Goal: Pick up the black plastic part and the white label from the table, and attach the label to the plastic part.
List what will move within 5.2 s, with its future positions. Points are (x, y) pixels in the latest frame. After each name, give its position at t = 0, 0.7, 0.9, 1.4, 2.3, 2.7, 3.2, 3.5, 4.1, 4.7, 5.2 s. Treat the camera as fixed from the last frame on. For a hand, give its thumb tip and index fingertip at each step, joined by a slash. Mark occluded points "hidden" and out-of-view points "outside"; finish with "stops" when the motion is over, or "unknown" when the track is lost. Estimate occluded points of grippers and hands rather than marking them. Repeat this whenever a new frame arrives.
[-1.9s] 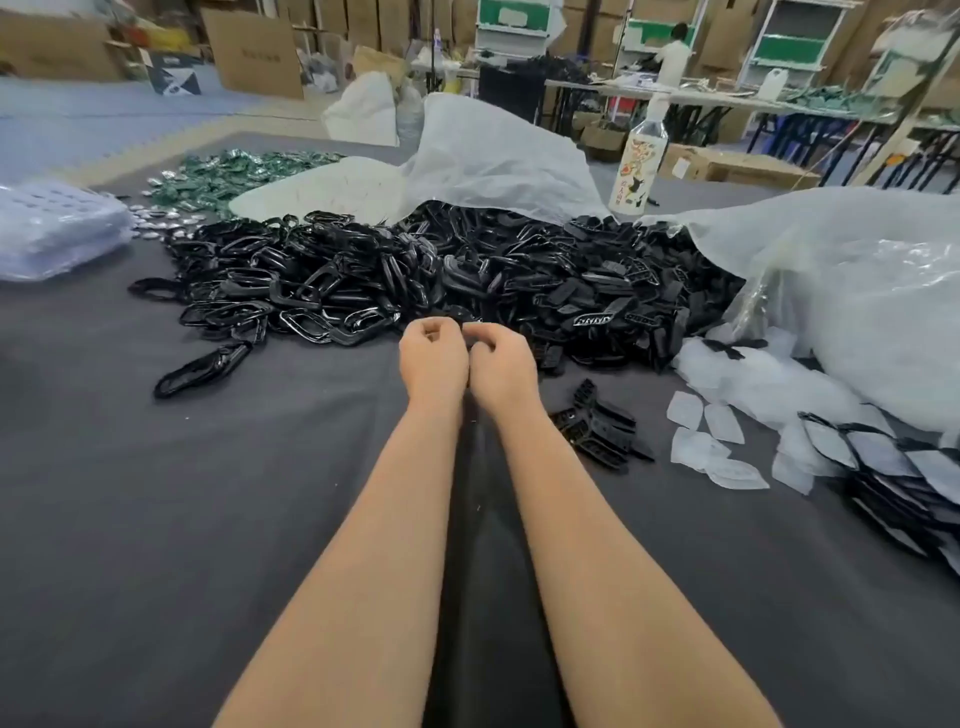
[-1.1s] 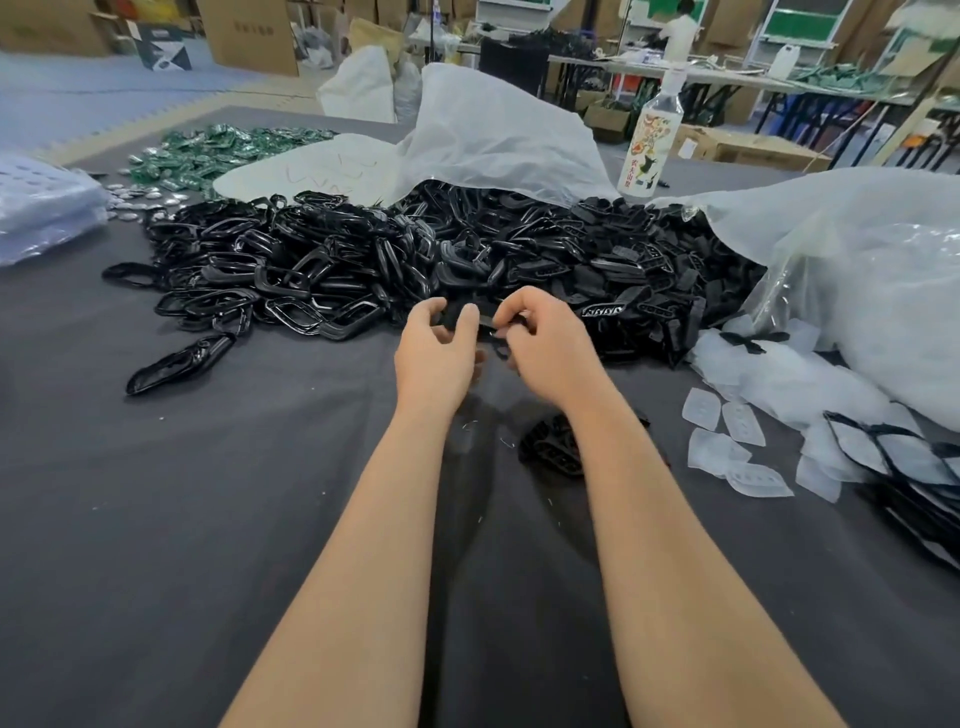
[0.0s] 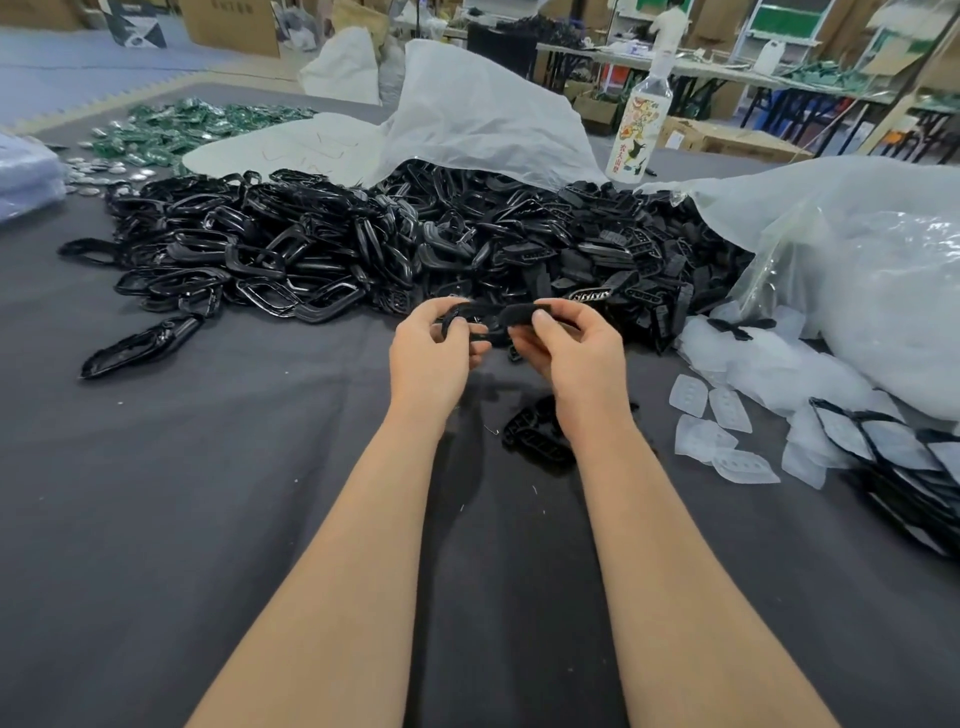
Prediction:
black plastic part: (477, 318) (507, 322) (507, 324) (495, 331) (489, 326) (462, 306) (469, 309) (474, 313) (486, 315) (499, 317) (516, 319)
translucent white label: (689, 395) (689, 395) (689, 395) (689, 395) (611, 355) (528, 350) (531, 345) (528, 348) (562, 303) (513, 320) (527, 320)
left hand: (452, 320)/(463, 300) (490, 326)/(499, 304) (492, 325)/(501, 306) (482, 326)/(486, 313) (472, 319)/(464, 309) (443, 309)/(434, 301) (449, 311)/(441, 302) (454, 311)/(445, 300) (469, 314)/(467, 303) (486, 320)/(495, 300) (493, 323)/(510, 302)
right hand: (538, 316)/(534, 306) (530, 315)/(542, 307) (534, 319)/(537, 317) (623, 311)/(641, 310) (630, 312)/(624, 295) (572, 327)/(560, 316) (525, 354)/(548, 321) (499, 345)/(535, 334) (571, 315)/(565, 296) (535, 311)/(522, 309) (539, 318)/(552, 306)

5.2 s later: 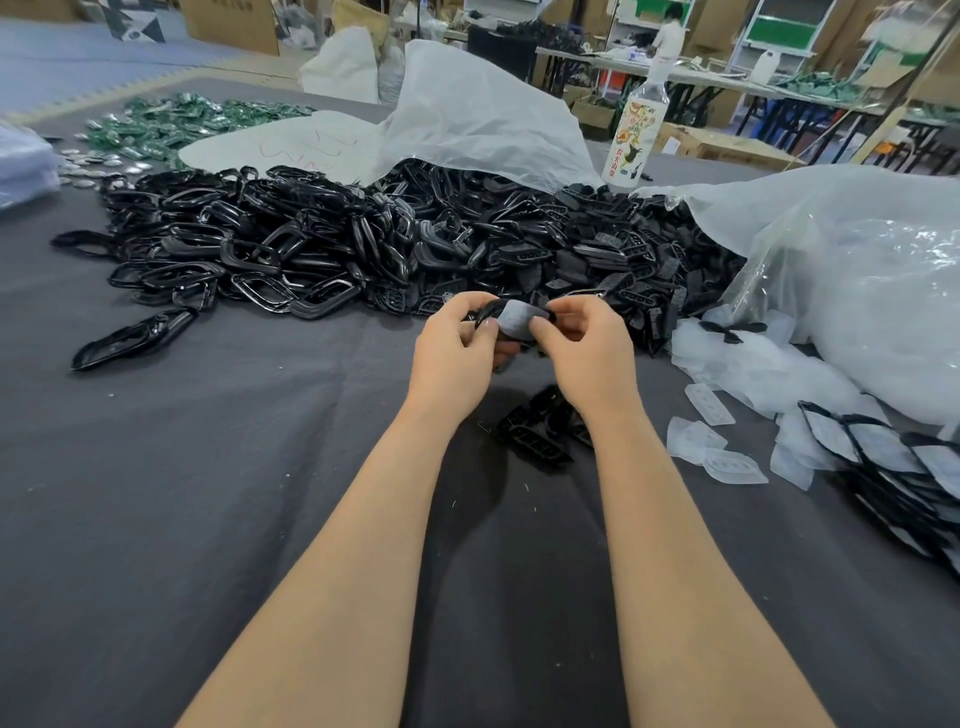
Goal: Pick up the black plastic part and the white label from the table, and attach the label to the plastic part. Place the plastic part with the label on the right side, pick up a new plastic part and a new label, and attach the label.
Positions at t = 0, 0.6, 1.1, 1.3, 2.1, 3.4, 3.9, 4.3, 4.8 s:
black plastic part: (509, 318) (504, 328) (499, 328) (496, 323) (503, 332) (509, 334) (506, 328) (615, 316) (873, 445)
translucent white label: (519, 320) (512, 329) (507, 330) (504, 323) (508, 331) (514, 334) (511, 328) (619, 314) (883, 449)
left hand: (486, 322)/(502, 301) (495, 329)/(504, 306) (496, 329)/(499, 312) (490, 324)/(491, 305) (501, 330)/(499, 321) (495, 336)/(498, 311) (494, 335)/(495, 308) (627, 325)/(631, 280) (923, 452)/(884, 424)
right hand: (532, 318)/(545, 306) (531, 331)/(533, 330) (527, 327)/(528, 323) (542, 320)/(522, 311) (528, 319)/(525, 319) (539, 327)/(533, 332) (525, 337)/(528, 331) (643, 336)/(663, 313) outside

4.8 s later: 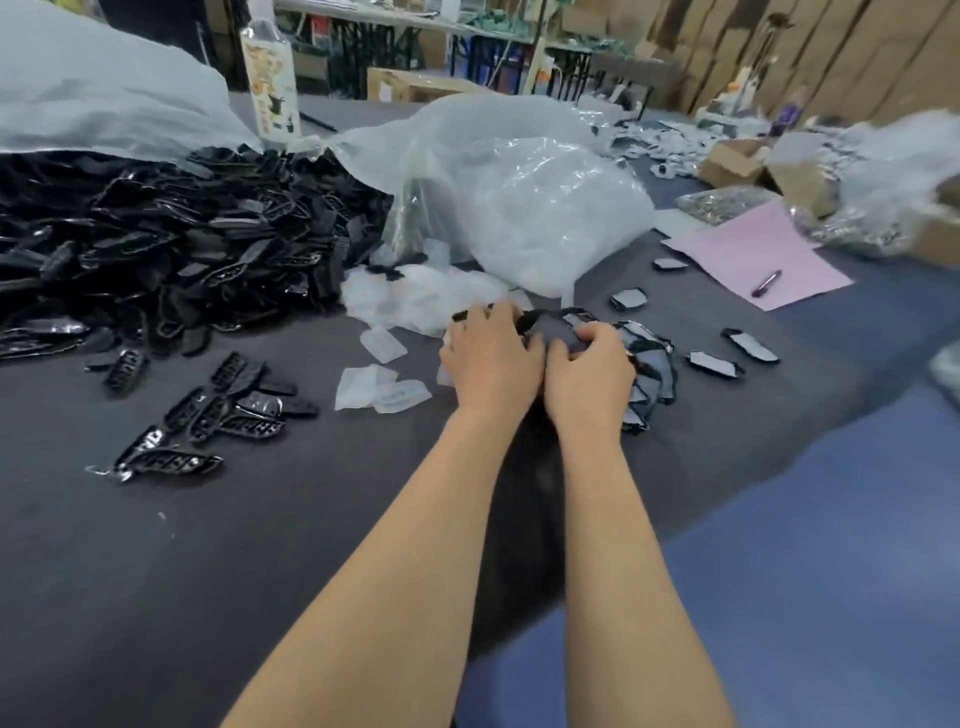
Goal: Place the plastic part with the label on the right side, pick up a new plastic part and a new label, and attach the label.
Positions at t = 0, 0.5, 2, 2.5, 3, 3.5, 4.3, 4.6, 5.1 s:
black plastic part: (552, 327) (435, 346) stops
translucent white label: (555, 329) (433, 350) stops
black plastic part: hidden hidden (1, 373) (52, 357) (84, 343) (81, 345) (60, 345) (75, 340) (77, 346)
left hand: (534, 329)/(513, 315) (410, 285)/(401, 272) outside (20, 368)/(7, 359) (27, 350)/(14, 350) (35, 350)/(39, 347) (28, 353)/(8, 348) (42, 345)/(27, 338) (57, 354)/(30, 347)
right hand: (564, 336)/(577, 326) (439, 286)/(437, 284) (46, 366)/(42, 347) (51, 368)/(47, 314) (103, 340)/(110, 311) (92, 345)/(55, 311) (114, 313)/(98, 313) (109, 321)/(106, 322) (109, 329)/(121, 316)

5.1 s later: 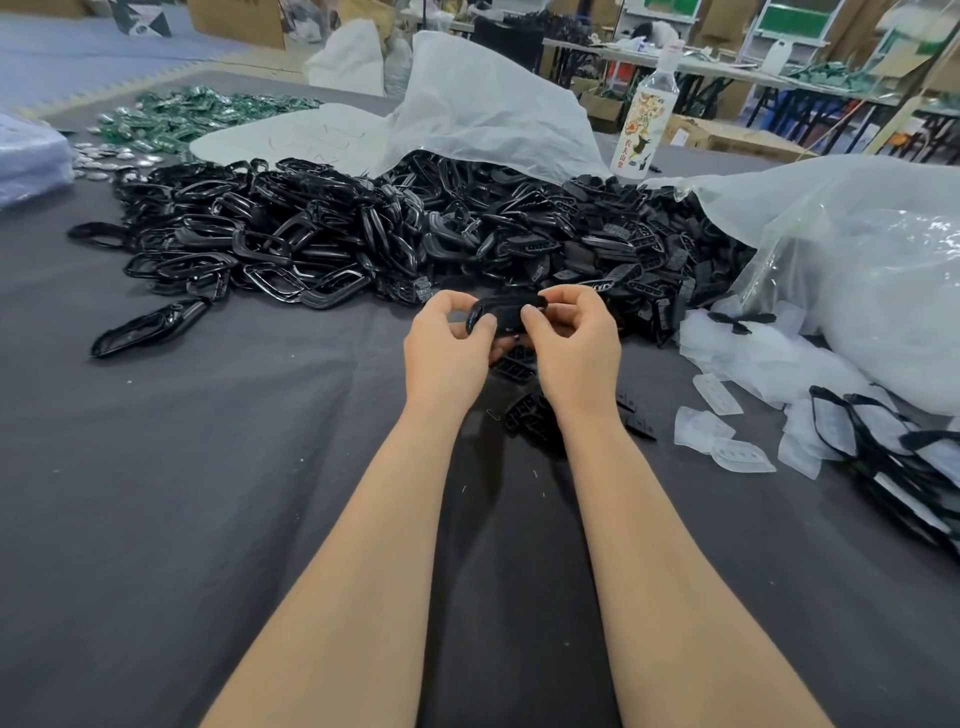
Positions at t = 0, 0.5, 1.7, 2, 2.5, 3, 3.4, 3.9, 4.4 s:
black plastic part: (504, 312) (494, 317) (492, 310) (492, 310) (471, 273) (501, 276) (501, 288) (500, 313) (513, 308)
translucent white label: (717, 393) (717, 393) (625, 355) (620, 350) (551, 290) (519, 308) (557, 299) (520, 295) (526, 305)
left hand: (488, 314)/(485, 304) (481, 315)/(475, 301) (476, 304)/(468, 290) (479, 306)/(468, 291) (470, 293)/(469, 294) (500, 296)/(510, 295) (490, 303)/(490, 301) (491, 310)/(487, 294) (500, 311)/(517, 294)
right hand: (526, 306)/(537, 298) (626, 316)/(647, 308) (638, 363)/(645, 347) (623, 346)/(630, 358) (560, 303)/(559, 291) (529, 294)/(533, 304) (565, 295)/(551, 304) (541, 289)/(541, 286) (545, 304)/(549, 295)

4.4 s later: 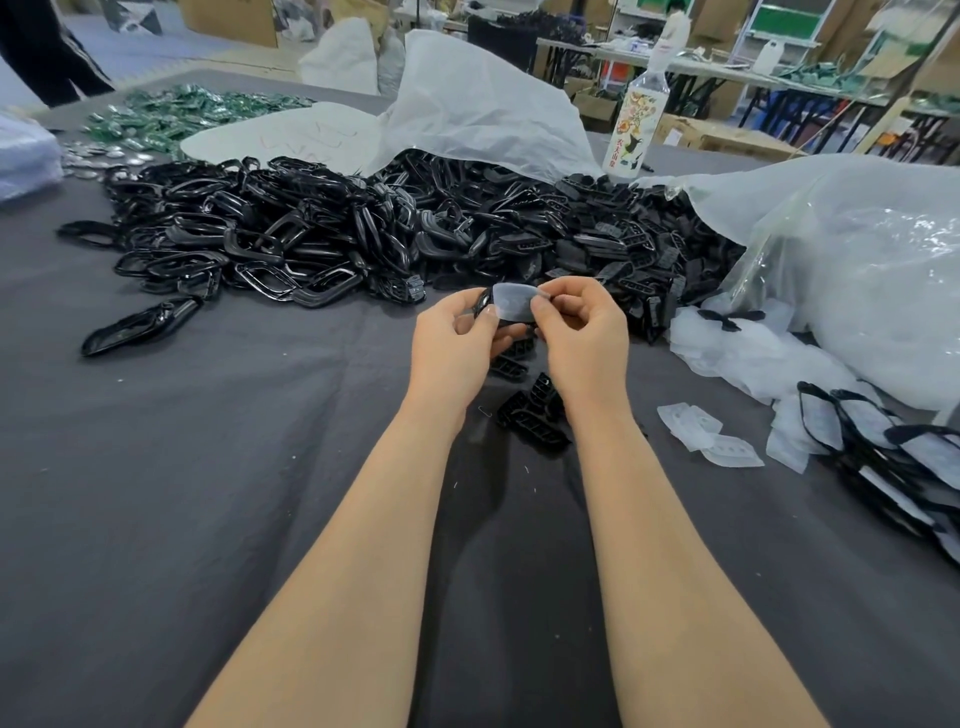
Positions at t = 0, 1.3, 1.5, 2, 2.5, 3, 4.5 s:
translucent white label: (516, 302) (507, 316) (503, 315) (505, 316) (575, 280) (526, 278) (517, 308)
left hand: (492, 308)/(508, 291) (497, 315)/(498, 301) (496, 315)/(496, 305) (488, 318)/(493, 301) (475, 314)/(479, 301) (475, 309)/(476, 293) (503, 310)/(507, 293)
right hand: (536, 301)/(539, 293) (525, 312)/(519, 294) (523, 311)/(516, 296) (520, 319)/(520, 308) (600, 295)/(599, 291) (546, 288)/(548, 273) (532, 306)/(537, 304)

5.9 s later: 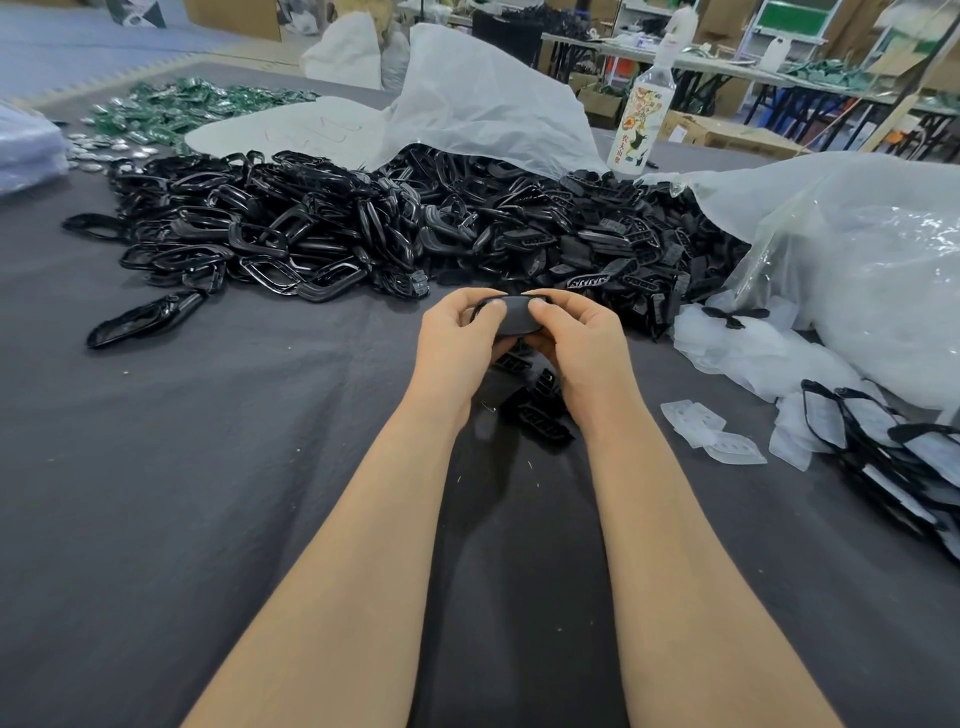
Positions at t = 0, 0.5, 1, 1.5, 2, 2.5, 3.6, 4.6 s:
right hand: (529, 307)/(517, 299) (512, 313)/(505, 308) (526, 315)/(513, 308) (523, 310)/(519, 307) (528, 314)/(530, 303) (522, 325)/(531, 309) (529, 318)/(523, 304) (527, 309)/(531, 296)

